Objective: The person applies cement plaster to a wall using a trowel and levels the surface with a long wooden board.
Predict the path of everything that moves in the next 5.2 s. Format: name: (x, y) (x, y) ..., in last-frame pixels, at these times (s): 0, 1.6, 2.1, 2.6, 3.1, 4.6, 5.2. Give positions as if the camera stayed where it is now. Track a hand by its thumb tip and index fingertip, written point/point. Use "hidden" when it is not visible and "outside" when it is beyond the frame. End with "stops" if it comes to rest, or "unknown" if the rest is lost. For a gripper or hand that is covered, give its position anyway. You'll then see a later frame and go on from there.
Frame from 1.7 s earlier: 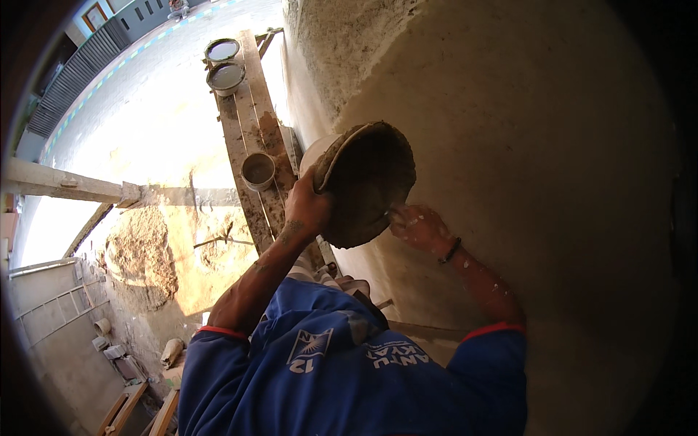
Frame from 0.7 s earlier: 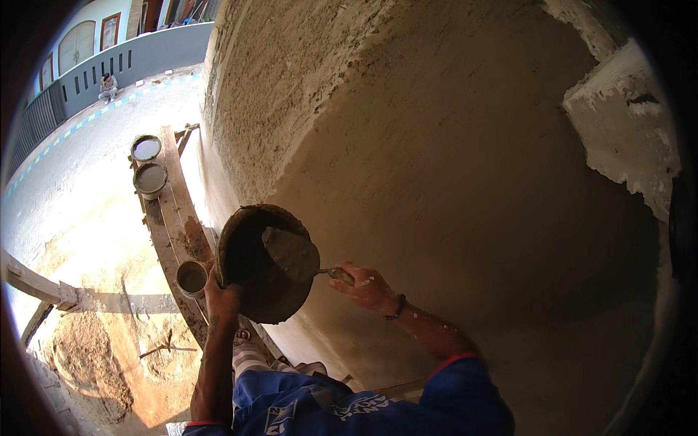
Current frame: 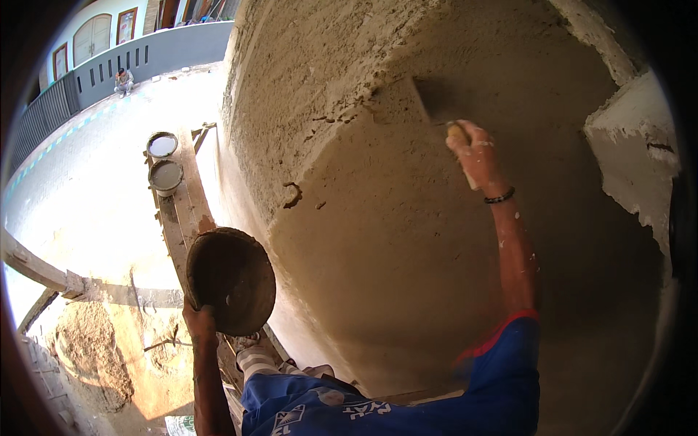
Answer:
black mortar bucket: (230, 281) (294, 271) (260, 263) (249, 276) (298, 300) (344, 296) (288, 306)
wooden-handled trowel: (441, 116) (299, 284) (361, 190) (560, 111) (348, 286) (344, 275) (533, 144)
left hand: (202, 308)/(193, 290) (262, 287)/(257, 263) (235, 285)/(220, 261) (227, 303)/(214, 276) (269, 321)/(259, 297) (305, 307)/(299, 283) (248, 322)/(240, 301)
right hand: (451, 135)/(450, 126) (331, 302)/(329, 282) (431, 227)/(437, 192) (560, 148)/(565, 138) (392, 311)/(383, 297) (407, 314)/(406, 296) (564, 208)/(563, 197)

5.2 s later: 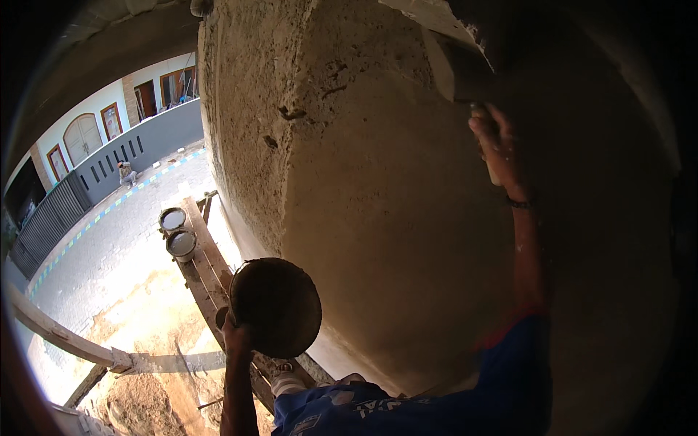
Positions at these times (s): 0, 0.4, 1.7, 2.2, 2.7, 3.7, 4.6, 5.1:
black mortar bucket: (275, 307) (300, 312) (265, 340) (262, 346) stops
wooden-handled trowel: (462, 90) (362, 301) (275, 347) stops
long wooden board: (430, 401) (430, 401) (430, 401) (430, 401) (430, 401) (428, 391) (369, 266) (366, 200)
left hand: (245, 326)/(239, 311) (273, 333)/(265, 320) (271, 362)/(269, 361) (269, 387)/(260, 379) (262, 360)/(254, 358) (364, 383)/(366, 386) (352, 246)/(349, 252) (352, 162)/(341, 171)
right hand: (474, 120)/(481, 114) (388, 302)/(377, 282) (384, 407)/(394, 411) (379, 419)/(385, 424) (447, 406)/(473, 416) (503, 401)/(504, 394) (457, 339)/(449, 331) (449, 298)/(445, 294)

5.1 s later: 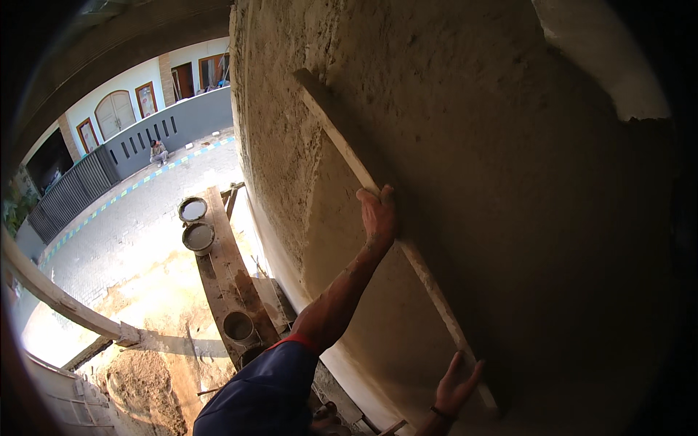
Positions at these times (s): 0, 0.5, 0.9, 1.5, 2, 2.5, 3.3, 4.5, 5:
long wooden board: (399, 234) (392, 244) (397, 285) (393, 229) (407, 234) (436, 201) (502, 147) (544, 187) (479, 195)
left hand: (388, 186)/(372, 195) (387, 213)/(366, 218) (395, 270)/(382, 275) (379, 173)/(362, 182) (396, 177)/(380, 184) (396, 111)/(388, 117) (422, 23)/(402, 26) (463, 19)/(453, 40) (489, 138)/(460, 138)
right hand: (475, 363)/(472, 355) (461, 389)/(480, 383) (459, 405)/(478, 395) (469, 372)/(488, 356) (479, 382)/(499, 369) (508, 349)/(528, 328) (545, 329)/(574, 307) (564, 345)/(594, 323) (519, 381)/(540, 372)

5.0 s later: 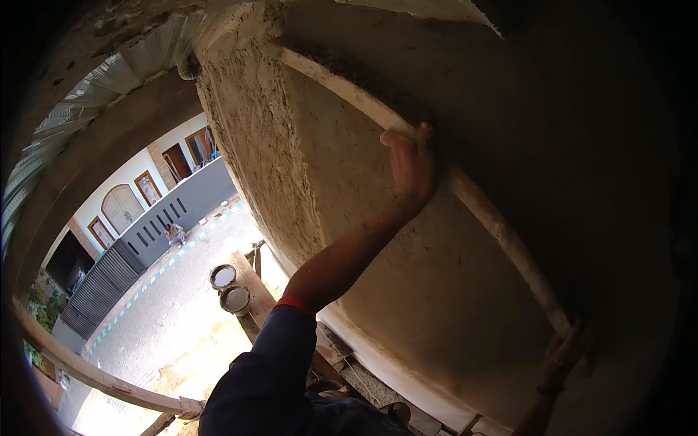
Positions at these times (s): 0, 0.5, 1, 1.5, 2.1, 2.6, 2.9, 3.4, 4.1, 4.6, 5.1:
long wooden board: (449, 174) (501, 119) (501, 154) (490, 159) (431, 289) (416, 212) (419, 179) (408, 305) (390, 369) (360, 364) (325, 381)
left hand: (425, 123)/(406, 134) (418, 25)/(384, 30) (485, 106)/(428, 100) (465, 105)/(430, 113) (399, 266)/(394, 272) (390, 173)/(375, 182) (380, 133)/(369, 146) (360, 287)/(364, 294) (346, 380)/(352, 373) (335, 392)/(342, 384) (336, 382)/(339, 370)
right hand: (562, 332)/(579, 315) (578, 295)/(598, 279) (571, 339)/(587, 329) (567, 333)/(585, 321) (539, 353)/(547, 342) (531, 336)/(547, 319) (539, 321)/(557, 300) (573, 371)/(599, 335) (428, 365)/(405, 350) (341, 371)/(331, 361) (350, 358)/(332, 349)

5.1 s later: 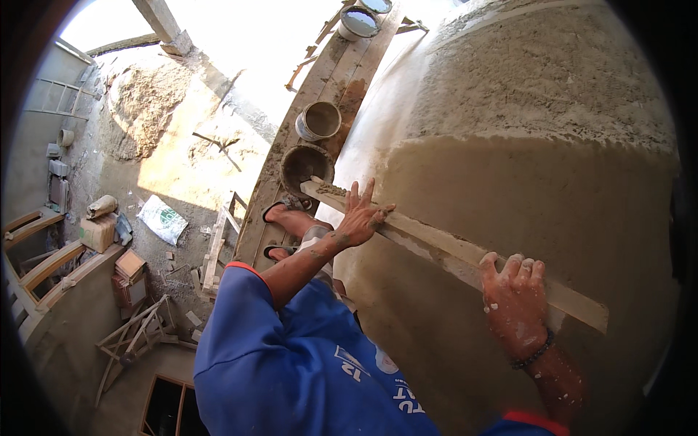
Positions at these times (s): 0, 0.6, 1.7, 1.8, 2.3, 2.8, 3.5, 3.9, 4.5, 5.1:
long wooden board: (434, 244) (435, 247) (499, 281) (511, 282) (589, 304) (619, 317) (642, 341) (628, 336) hidden (607, 287)
left hand: (384, 215)/(391, 206) (321, 180)/(315, 178) (512, 267)/(502, 248) (526, 275)/(518, 254) (614, 304)/(614, 271) (645, 306)/(646, 266) unknown
right hand: (499, 284)/(500, 256) (588, 358)/(594, 310) (437, 415)/(457, 416) (434, 411)/(453, 415) (454, 405)/(470, 417) (484, 417)/(498, 430) (499, 428)/outside (486, 435)/outside outside (476, 401)/(496, 409)

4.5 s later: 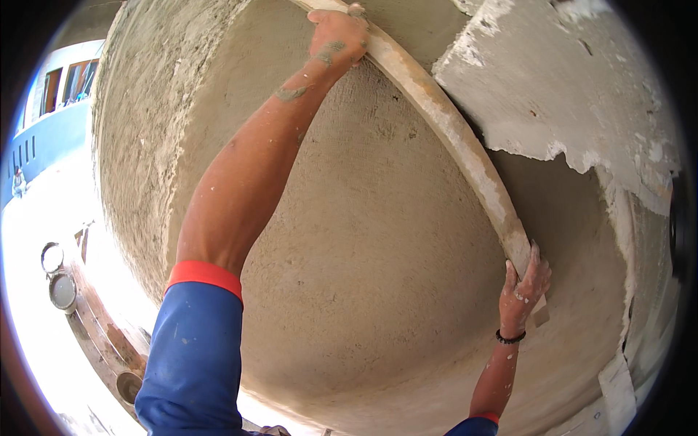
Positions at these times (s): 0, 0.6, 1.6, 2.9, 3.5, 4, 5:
long wooden board: (442, 118) (331, 193) (372, 151) (321, 174) (346, 190) (341, 159) (409, 193)
left hand: (363, 11)/(322, 24) (330, 172)/(295, 171) (364, 132)/(328, 132) (303, 135)/(267, 138) (332, 152)/(292, 151) (320, 115)/(275, 117) (361, 83)/(315, 84)
right hand: (511, 264)/(534, 246) (420, 359)/(436, 342) (430, 347)/(449, 333) (406, 350)/(422, 333) (421, 357)/(439, 340) (429, 338)/(447, 322) (450, 328)/(467, 314)

